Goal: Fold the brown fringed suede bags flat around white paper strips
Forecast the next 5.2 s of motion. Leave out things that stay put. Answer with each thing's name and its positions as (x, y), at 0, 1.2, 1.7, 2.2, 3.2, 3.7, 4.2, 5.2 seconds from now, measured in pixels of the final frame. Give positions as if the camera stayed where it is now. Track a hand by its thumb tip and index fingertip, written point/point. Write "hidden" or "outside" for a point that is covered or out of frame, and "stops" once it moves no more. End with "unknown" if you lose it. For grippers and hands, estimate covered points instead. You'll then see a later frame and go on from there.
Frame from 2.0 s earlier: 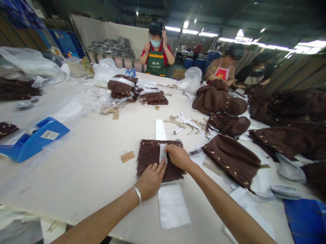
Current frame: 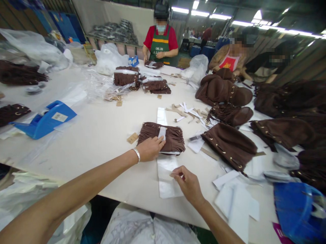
white paper strip: (168, 176) (169, 178) (170, 179) (170, 175) (169, 176) (172, 180) (167, 169) (165, 150)
left hand: (157, 151)/(166, 141) (157, 155)/(166, 146) (157, 154)/(165, 145) (158, 156)/(165, 147) (160, 162)/(164, 146) (160, 163)/(165, 147) (161, 161)/(164, 147) (160, 148)/(159, 141)
right hand: (173, 174)/(175, 176) (172, 195)/(171, 193) (177, 200)/(175, 197) (173, 187)/(173, 187) (171, 188)/(169, 189) (174, 204)/(173, 204) (168, 167)/(168, 171) (163, 132)/(164, 134)

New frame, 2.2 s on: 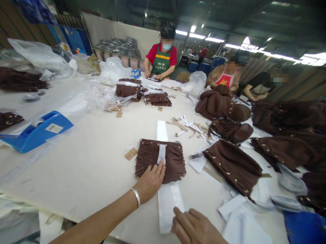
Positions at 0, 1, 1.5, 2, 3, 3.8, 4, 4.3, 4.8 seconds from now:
white paper strip: (170, 202) (169, 201) (172, 207) (167, 193) (164, 167) (165, 168) (166, 169) (167, 166) (167, 165)
left hand: (158, 178)/(165, 167) (159, 185)/(164, 167) (160, 186)/(165, 168) (160, 184)/(164, 167) (160, 168)/(159, 160) (160, 163)/(166, 152) (161, 163)/(165, 154) stops
right hand: (176, 224)/(175, 222) (173, 224)/(171, 225) outside/(175, 243) (171, 198)/(170, 202) (164, 149)/(165, 152) (165, 148)/(165, 151) (165, 146)/(166, 148) (162, 131)/(162, 126) (162, 128)/(162, 128)

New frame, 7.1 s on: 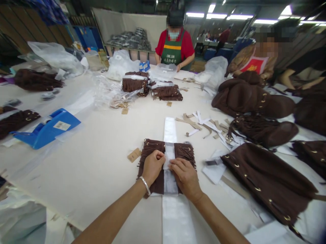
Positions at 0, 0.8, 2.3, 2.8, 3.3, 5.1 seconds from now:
brown fringed suede bag: (168, 167) (167, 167) (177, 171) (171, 170) (171, 170) hidden
white paper strip: (170, 166) (169, 167) (178, 171) (172, 169) (173, 171) hidden
left hand: (164, 158)/(165, 159) (165, 157)/(164, 160) (178, 166)/(168, 171) (173, 165)/(166, 168) (174, 166)/(166, 171) unknown

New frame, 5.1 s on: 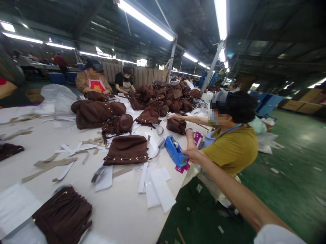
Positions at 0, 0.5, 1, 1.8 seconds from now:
right hand: (181, 150)/(182, 151) (187, 156)/(188, 159) unknown

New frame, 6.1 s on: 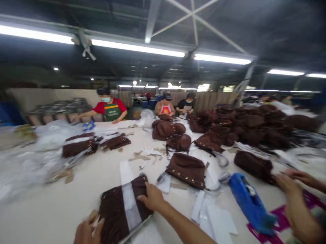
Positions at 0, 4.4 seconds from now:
brown fringed suede bag: (125, 209) (56, 194)
white paper strip: (130, 205) (48, 195)
right hand: (141, 196)/(145, 183) (133, 128)/(132, 129)

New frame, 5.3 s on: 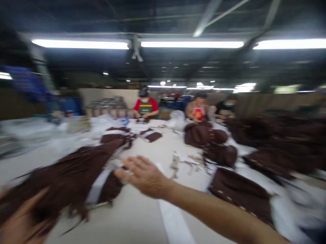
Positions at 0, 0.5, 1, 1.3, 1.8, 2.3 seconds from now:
brown suede bag with gold eyelets: (240, 195) (240, 195) (251, 189) (259, 176) (250, 156) (208, 164)
right hand: (135, 181)/(123, 175) (207, 202)/(198, 191) (254, 177)/(252, 176) (270, 160)/(267, 158) (257, 135)/(255, 130) (212, 145)/(208, 140)

